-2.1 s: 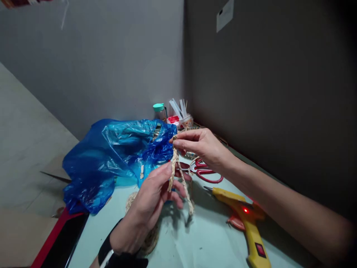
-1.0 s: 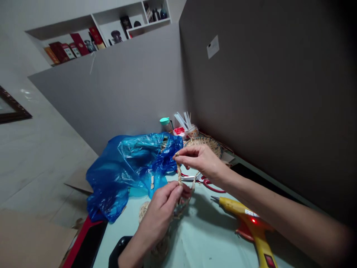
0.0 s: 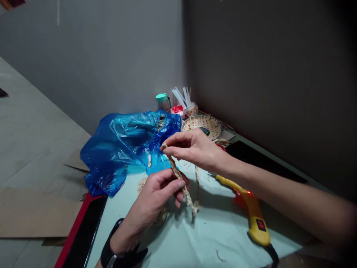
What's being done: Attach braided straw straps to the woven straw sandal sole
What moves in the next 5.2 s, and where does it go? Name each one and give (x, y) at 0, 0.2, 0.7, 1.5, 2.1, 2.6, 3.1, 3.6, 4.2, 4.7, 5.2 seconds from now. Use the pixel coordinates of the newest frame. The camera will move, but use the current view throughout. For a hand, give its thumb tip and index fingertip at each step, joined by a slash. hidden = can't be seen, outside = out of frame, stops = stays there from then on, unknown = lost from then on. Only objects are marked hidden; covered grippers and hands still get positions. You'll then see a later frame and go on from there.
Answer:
braided straw strap: (178, 176) (162, 171) (140, 166) (140, 166) (138, 164) (165, 170) (157, 162) (153, 167) (152, 167) (152, 150) (154, 158)
left hand: (186, 178)/(189, 185) (169, 168)/(172, 171) (145, 162)/(148, 165) (142, 160)/(145, 165) (146, 162)/(150, 163) (162, 176)/(167, 188) (152, 170)/(156, 183) (149, 178)/(155, 172) (144, 169)/(158, 170) (144, 150)/(160, 151) (145, 141)/(156, 145)
right hand: (163, 150)/(160, 151) (159, 156)/(155, 153) (151, 181)/(156, 184) (155, 184)/(157, 184) (156, 172)/(161, 180) (168, 176)/(170, 183) (161, 163)/(160, 166) (165, 170)/(156, 172) (161, 168)/(170, 184) (169, 167)/(167, 176) (160, 159)/(159, 171)

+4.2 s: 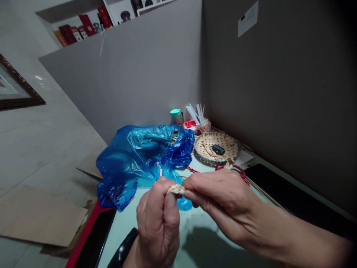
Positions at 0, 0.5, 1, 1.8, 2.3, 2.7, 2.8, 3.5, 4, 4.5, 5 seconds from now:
braided straw strap: (176, 190) (174, 170) (175, 178) (174, 185) (186, 183) (180, 193) (179, 193) (179, 181) (183, 172) (184, 159) (201, 168)
red-handled scissors: (234, 173) (234, 173) (234, 173) (234, 173) (234, 173) (234, 173) (234, 173) (234, 173) (219, 174) (243, 183) (234, 187)
left hand: (167, 190)/(182, 193) (167, 170)/(182, 172) (167, 159)/(179, 166) (149, 155)/(153, 171) (177, 187)/(186, 169) (177, 189)/(180, 201) (173, 189)/(175, 202) (178, 179)/(176, 190) (181, 169)/(183, 178) (182, 157)/(184, 160) (202, 164)/(199, 166)
right hand: (187, 193)/(196, 212) (190, 189)/(186, 199) (181, 180)/(178, 192) (176, 190)/(186, 208) (183, 199)/(192, 211) (188, 197)/(188, 196) (189, 191)/(190, 191) (212, 153)/(209, 146) (230, 177)/(226, 177) (250, 210)/(228, 171) (242, 218)/(222, 180)

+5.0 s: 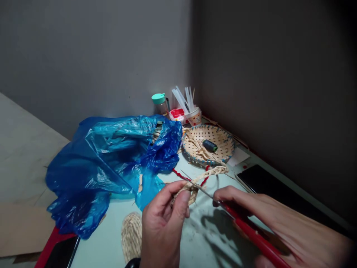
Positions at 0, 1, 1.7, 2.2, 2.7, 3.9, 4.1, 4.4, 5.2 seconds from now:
braided straw strap: (190, 191) (196, 196) (142, 200) (127, 229) (147, 266) outside (184, 256) (180, 261) (165, 235)
red-handled scissors: (237, 220) (242, 221) (256, 175) (210, 187) (205, 192) (221, 189) stops
left hand: (191, 188)/(188, 185) (199, 188)/(195, 186) (148, 191)/(157, 186) (126, 225)/(142, 223) (152, 234)/(168, 248) outside/(202, 267) outside outside (151, 250)/(151, 226)
right hand: (244, 259)/(216, 196) (226, 219)/(215, 209) (249, 168)/(240, 160) (207, 193)/(206, 182) (197, 206)/(191, 193) (186, 236)/(193, 242) (186, 221)/(196, 232) (186, 226)/(197, 237) (189, 212)/(185, 212)

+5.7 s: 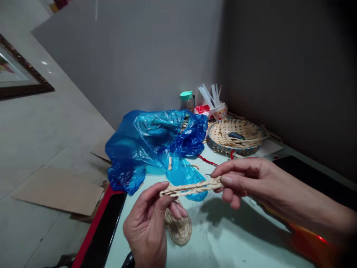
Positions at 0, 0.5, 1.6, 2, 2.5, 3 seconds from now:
braided straw strap: (191, 188) (189, 194) (188, 188) (188, 191) (185, 196) (179, 199)
left hand: (168, 194)/(166, 184) (168, 195)/(164, 187) (167, 188)/(159, 183) (168, 189)/(161, 185) (170, 187)/(164, 183) (161, 178)/(170, 169)
right hand: (218, 178)/(212, 181) (214, 183)/(211, 188) (222, 185)/(202, 185) (222, 190)/(199, 185) (222, 224)/(211, 222) (191, 223)/(201, 250)

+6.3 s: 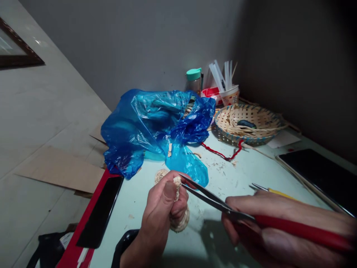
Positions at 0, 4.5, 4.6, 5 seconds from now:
braided straw strap: (177, 190) hidden hidden (189, 207)
red-handled scissors: hidden (250, 244) (251, 245) (256, 249)

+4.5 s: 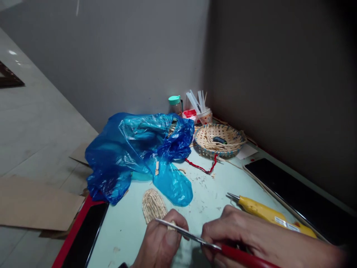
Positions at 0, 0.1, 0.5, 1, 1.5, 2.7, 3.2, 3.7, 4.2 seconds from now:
braided straw strap: hidden hidden (174, 225) (174, 223) (135, 192) (118, 210) (179, 252) (173, 228) (154, 244)
red-handled scissors: (223, 250) (224, 250) (225, 252) (233, 243) (225, 167) (224, 170) stops
woven straw sandal sole: (155, 208) (155, 208) (155, 208) (155, 208) (155, 208) (188, 265) (207, 256) (205, 241) (205, 245)
right hand: (215, 262)/outside (213, 262)/outside outside (211, 261)/outside (223, 169)/(217, 167) (195, 259)/(191, 220) outside/(225, 246) (237, 253)/(226, 250) (227, 265)/outside

